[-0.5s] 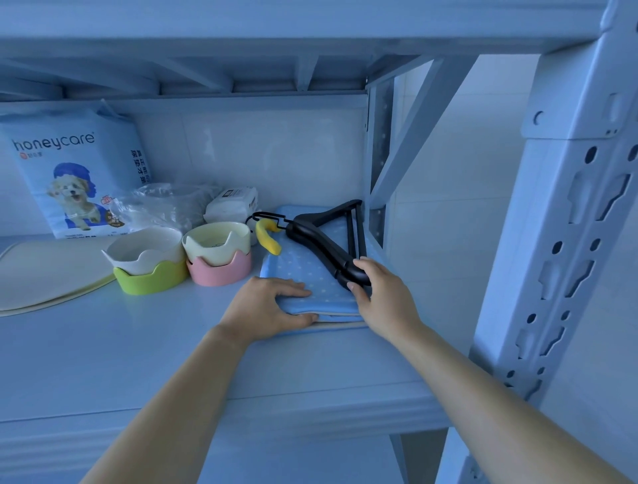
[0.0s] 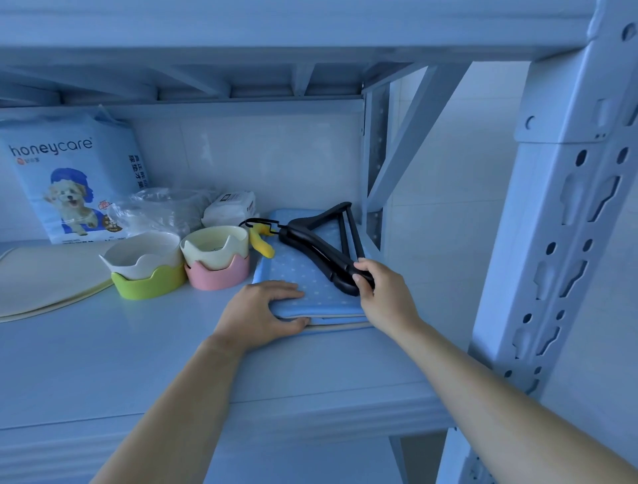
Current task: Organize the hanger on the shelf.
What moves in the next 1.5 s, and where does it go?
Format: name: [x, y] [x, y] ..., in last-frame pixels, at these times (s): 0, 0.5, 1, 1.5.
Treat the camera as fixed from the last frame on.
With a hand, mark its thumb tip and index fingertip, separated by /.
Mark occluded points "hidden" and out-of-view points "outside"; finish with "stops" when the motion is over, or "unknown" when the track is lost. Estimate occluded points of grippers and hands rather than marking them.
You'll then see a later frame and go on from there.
left hand: [307, 321]/[305, 292] [319, 281]/[321, 254] [337, 269]/[343, 247] [334, 269]/[340, 246]
right hand: [357, 275]/[355, 265] [332, 280]/[341, 264] [349, 279]/[347, 259] [347, 271]/[356, 256]

